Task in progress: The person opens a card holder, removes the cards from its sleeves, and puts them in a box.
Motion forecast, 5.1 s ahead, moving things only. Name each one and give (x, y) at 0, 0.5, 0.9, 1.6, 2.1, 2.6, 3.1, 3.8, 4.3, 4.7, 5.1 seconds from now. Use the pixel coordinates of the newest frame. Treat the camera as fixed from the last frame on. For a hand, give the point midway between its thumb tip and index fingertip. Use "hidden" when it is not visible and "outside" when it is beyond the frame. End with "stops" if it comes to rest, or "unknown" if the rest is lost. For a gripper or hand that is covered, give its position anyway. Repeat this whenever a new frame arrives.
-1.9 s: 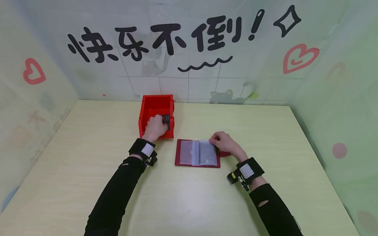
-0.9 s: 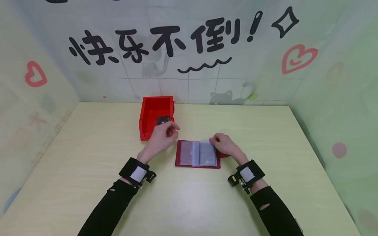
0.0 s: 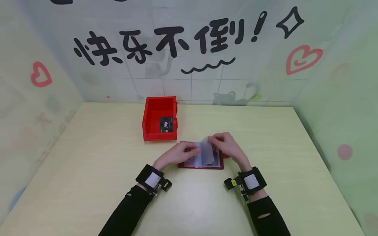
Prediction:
plain black chip card: (214, 156) (214, 156) (214, 156) (214, 156) (214, 156) (214, 156) (214, 156) (211, 155) (210, 155) (209, 155) (203, 154)
left hand: (198, 150) (201, 146) (197, 149) (188, 151) (187, 146) (198, 148) (200, 150) (199, 150) (197, 150) (195, 149) (192, 150)
right hand: (205, 140) (201, 140) (201, 141) (201, 143) (203, 147) (209, 148) stops

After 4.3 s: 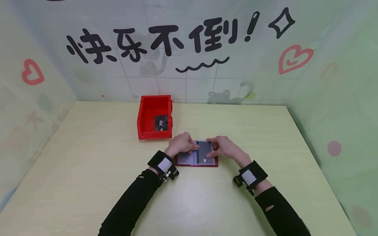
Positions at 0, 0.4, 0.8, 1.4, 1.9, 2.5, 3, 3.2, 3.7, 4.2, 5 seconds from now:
plain black chip card: (204, 152) (203, 152) (197, 152) (196, 152) (184, 150) (160, 129) (156, 119) (161, 121) (163, 123) (164, 122) (160, 123)
left hand: (192, 148) (190, 148) (187, 148) (189, 147) (180, 144) (157, 123) (152, 113) (156, 116) (162, 123) (163, 124) (175, 127)

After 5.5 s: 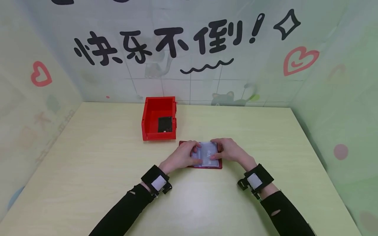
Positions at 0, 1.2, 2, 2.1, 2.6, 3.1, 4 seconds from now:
left hand: (199, 153) (200, 149) (194, 144) (193, 144) (195, 148) (197, 146) (198, 145)
right hand: (207, 148) (201, 143) (206, 149) stops

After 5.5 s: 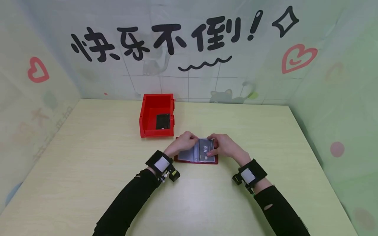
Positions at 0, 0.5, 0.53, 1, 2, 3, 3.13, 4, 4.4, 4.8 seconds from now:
black VIP card: (206, 150) (206, 149) (206, 149) (205, 149) (190, 144) (160, 115) (160, 115) (165, 121) stops
left hand: (196, 140) (197, 144) (197, 144) (196, 144) (187, 134) (159, 112) (160, 113) (163, 121) (165, 123) (164, 114)

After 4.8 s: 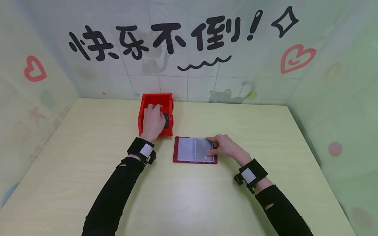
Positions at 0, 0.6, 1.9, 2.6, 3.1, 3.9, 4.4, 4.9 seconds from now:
left hand: (163, 114) (197, 147) (188, 138) (188, 144) (195, 142) (194, 143) (195, 146) (196, 146)

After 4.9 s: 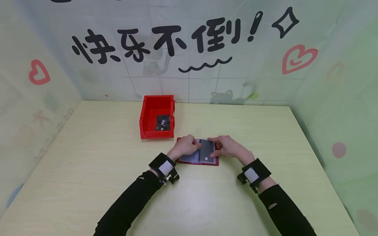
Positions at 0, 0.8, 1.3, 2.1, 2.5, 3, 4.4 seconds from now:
plain black chip card: (207, 151) (204, 151) (202, 150) (196, 149) (190, 146) (176, 128) (164, 121)
left hand: (197, 147) (194, 147) (196, 148) (191, 144) (187, 141) (172, 123) (164, 128)

